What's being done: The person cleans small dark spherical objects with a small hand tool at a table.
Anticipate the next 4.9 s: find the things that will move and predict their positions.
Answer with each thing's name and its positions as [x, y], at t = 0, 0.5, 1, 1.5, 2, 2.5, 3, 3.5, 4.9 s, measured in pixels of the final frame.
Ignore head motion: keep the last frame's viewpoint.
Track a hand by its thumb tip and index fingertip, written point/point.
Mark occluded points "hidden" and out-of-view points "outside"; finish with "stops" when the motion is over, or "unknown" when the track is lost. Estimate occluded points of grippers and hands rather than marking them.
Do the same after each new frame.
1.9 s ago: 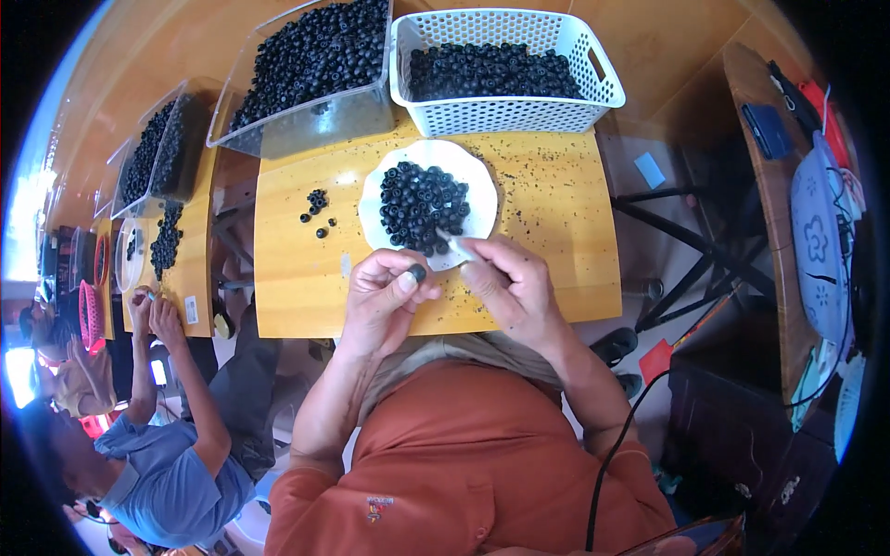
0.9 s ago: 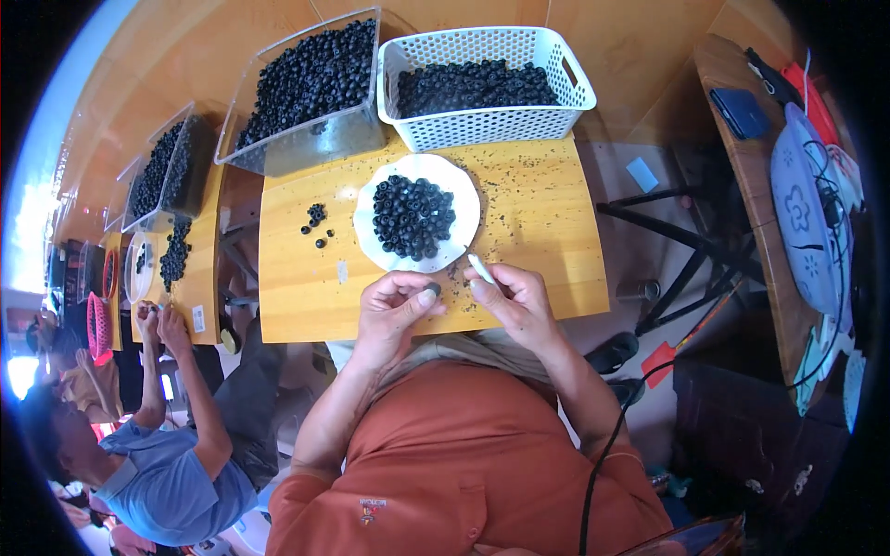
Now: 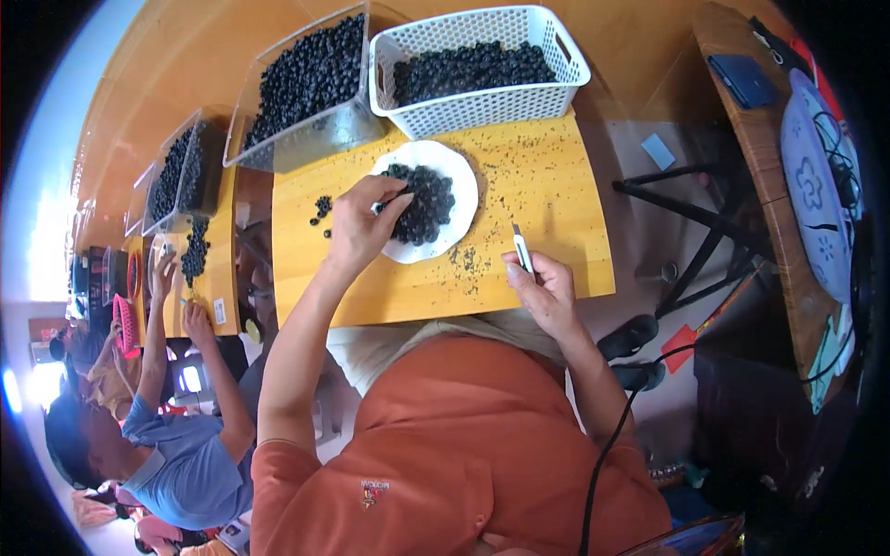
white utility knife: [523, 252] [522, 256] [522, 256] [523, 255] [522, 259] [526, 260] [527, 261] [502, 257] [427, 274]
small dark round bead: hidden hidden hidden [417, 269] [412, 269] [419, 272] [419, 257] [407, 237] [403, 262]
left hand: [407, 199]/[401, 188] [422, 274]/[411, 242] [421, 266]/[415, 248] [416, 280]/[414, 270] [415, 278]/[409, 265] [417, 280]/[417, 263] [414, 264]/[412, 250] [402, 243]/[402, 231] [389, 265]/[395, 251]
right hand: [512, 267]/[504, 266] [506, 271]/[501, 267] [504, 272]/[501, 269] [506, 271]/[503, 268] [503, 270]/[502, 268] [502, 267]/[504, 264] [504, 265]/[507, 260] [484, 265]/[488, 256] [432, 285]/[431, 261]

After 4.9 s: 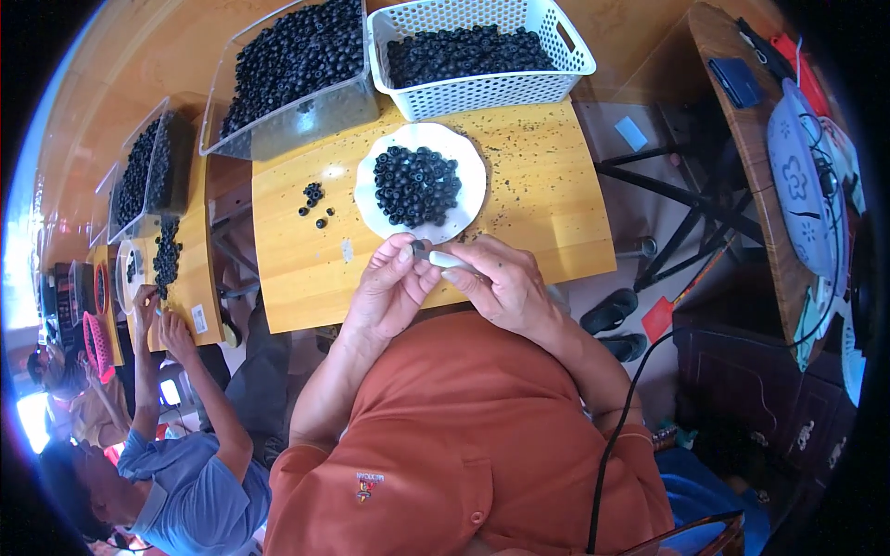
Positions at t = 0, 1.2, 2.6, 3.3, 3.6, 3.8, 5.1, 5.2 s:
white utility knife: [446, 260] [480, 234] [511, 266] [520, 279] [520, 279] [519, 279] [508, 267] [506, 265]
small dark round bead: [417, 249] [425, 281] hidden hidden hidden hidden hidden hidden
left hand: [403, 253]/[408, 238] [413, 282]/[419, 267] [452, 83]/[440, 78] [443, 247]/[438, 226] [435, 250]/[439, 234] [434, 252]/[441, 238] [421, 241]/[422, 233] [421, 241]/[420, 233]
right hand: [453, 271]/[449, 246] [485, 253]/[478, 235] [498, 276]/[498, 281] [507, 287]/[506, 290] [506, 287]/[507, 291] [506, 287]/[507, 292] [494, 279]/[493, 278] [492, 275]/[493, 278]

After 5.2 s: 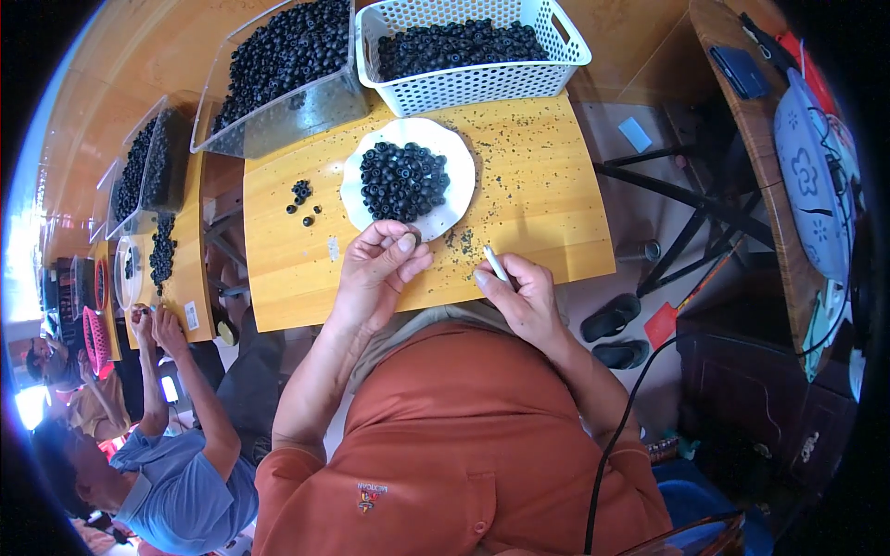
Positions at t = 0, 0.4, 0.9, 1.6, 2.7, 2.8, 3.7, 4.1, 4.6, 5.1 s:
white utility knife: [496, 265] [474, 257] [442, 260] [437, 262] [454, 250] [461, 245] [525, 249] [516, 245] [505, 243] [458, 241]
small dark round bead: [414, 236] [416, 241] [418, 248] [411, 254] [438, 276] [441, 276] hidden hidden hidden hidden
left hand: [405, 239]/[405, 231] [403, 247]/[406, 232] [405, 252]/[409, 238] [399, 257]/[404, 243] [424, 277]/[431, 269] [426, 276]/[432, 267] [433, 193]/[437, 185] [437, 213]/[444, 202] [419, 212]/[420, 198] [407, 217]/[413, 212]
right hand: [481, 276]/[482, 279] [467, 271]/[467, 268] [453, 269]/[446, 254] [449, 272]/[443, 254] [447, 268]/[439, 265] [450, 265]/[444, 263] [512, 262]/[509, 263] [504, 258]/[501, 259] [491, 253]/[489, 254] [461, 258]/[462, 241]

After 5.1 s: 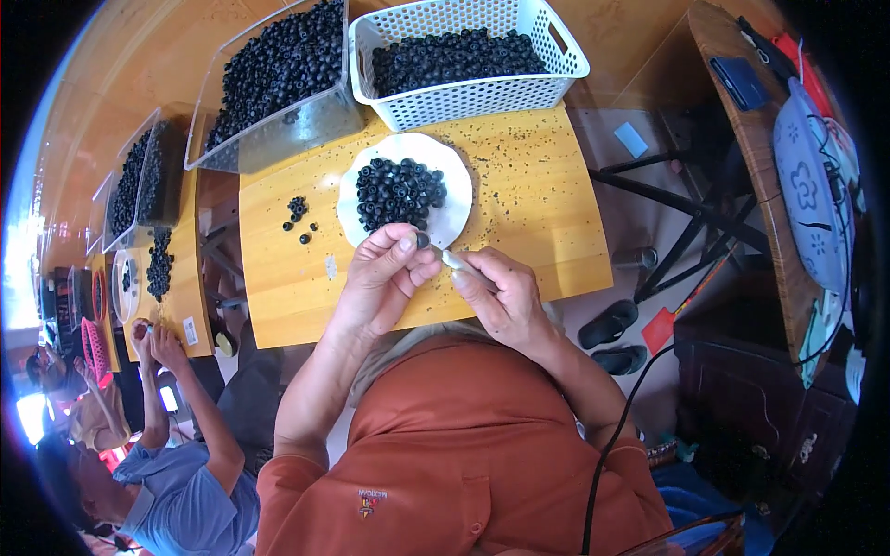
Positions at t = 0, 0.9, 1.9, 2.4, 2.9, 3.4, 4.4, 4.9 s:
white utility knife: [456, 261] [452, 270] [465, 255] [484, 251] [509, 239] stops
small dark round bead: [420, 240] [428, 258] [445, 277] [445, 273] hidden hidden hidden hidden
small dark round bead: hidden hidden hidden hidden hidden hidden [436, 197] [407, 212]
left hand: [404, 238]/[410, 232] [410, 259]/[420, 255] [432, 275]/[443, 272] [430, 270]/[440, 265] [436, 95]/[429, 88] [418, 171]/[418, 157] [430, 203]/[432, 188] [402, 221]/[406, 200]
right hand: [459, 278]/[460, 261] [462, 277]/[462, 254] [458, 276]/[452, 269] [469, 268]/[466, 261] [494, 256]/[491, 245] stops

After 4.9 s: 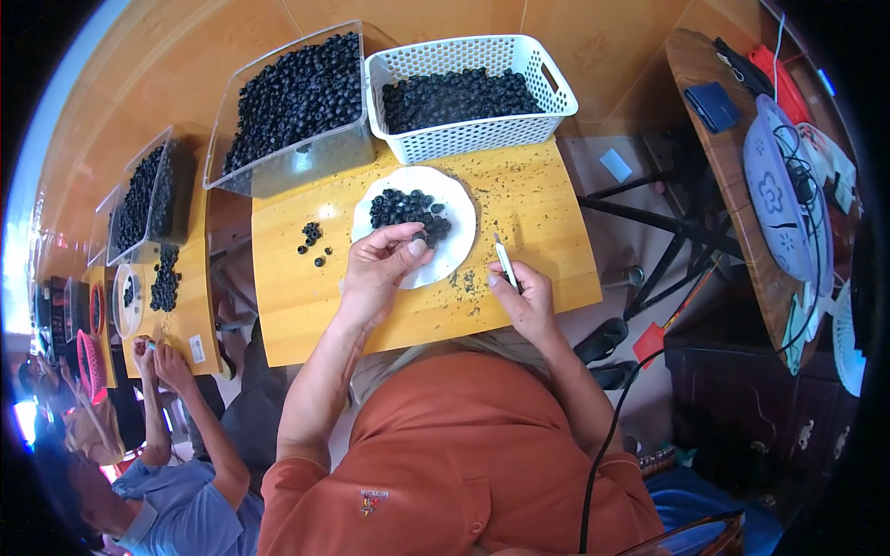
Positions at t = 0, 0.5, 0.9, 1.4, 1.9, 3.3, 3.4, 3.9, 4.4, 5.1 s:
white utility knife: [506, 264] [486, 268] [455, 280] [456, 289] [470, 275] [519, 273] [520, 274] [523, 276] [524, 276] [498, 281]
small dark round bead: [420, 238] [420, 253] [429, 268] [430, 283] [437, 295] hidden hidden hidden hidden hidden
small dark round bead: hidden hidden hidden hidden hidden hidden hidden hidden [444, 216] [439, 252]
left hand: [415, 246]/[419, 227] [412, 259]/[414, 248] [418, 272]/[422, 258] [419, 282]/[422, 272] [430, 297]/[419, 289] [438, 111]/[433, 99] [443, 172]/[444, 158] [430, 211]/[437, 201] [441, 224]/[445, 214] [430, 256]/[432, 244]
right hand: [492, 278]/[492, 269] [483, 282]/[481, 272] [460, 297]/[459, 273] [461, 304]/[460, 282] [475, 293]/[467, 276] [505, 290]/[500, 287] unknown

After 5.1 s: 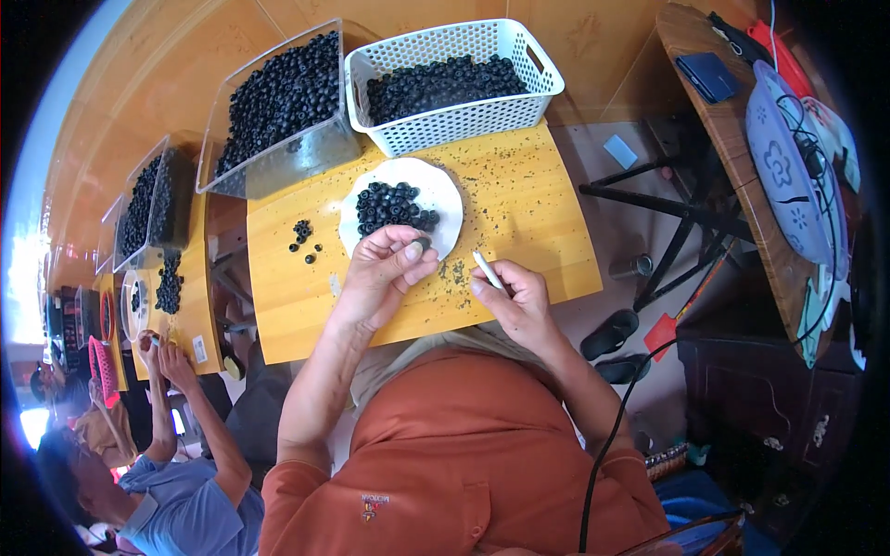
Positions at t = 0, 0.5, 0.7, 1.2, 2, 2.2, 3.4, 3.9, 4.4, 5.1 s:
white utility knife: [488, 271] [455, 275] [456, 276] [457, 280] [464, 269] [481, 257] [493, 245] stops
small dark round bead: [421, 243] [424, 256] [427, 260] [431, 265] [423, 284] [421, 280] hidden hidden hidden hidden
left hand: [413, 248]/[414, 235] [410, 259]/[413, 248] [412, 261]/[416, 252] [416, 266]/[421, 257] [413, 286]/[416, 274] [410, 283]/[415, 275] [417, 200]/[414, 192] [410, 130]/[407, 119] [410, 202]/[410, 189] [423, 220]/[422, 206]
right hand: [477, 285]/[475, 280] [457, 291]/[457, 274] [458, 292]/[456, 272] [460, 295]/[458, 273] [472, 285]/[467, 264] [481, 274]/[477, 253] [487, 259]/[486, 252] [491, 260]/[489, 258] [487, 261]/[492, 267] [487, 264]/[492, 272]

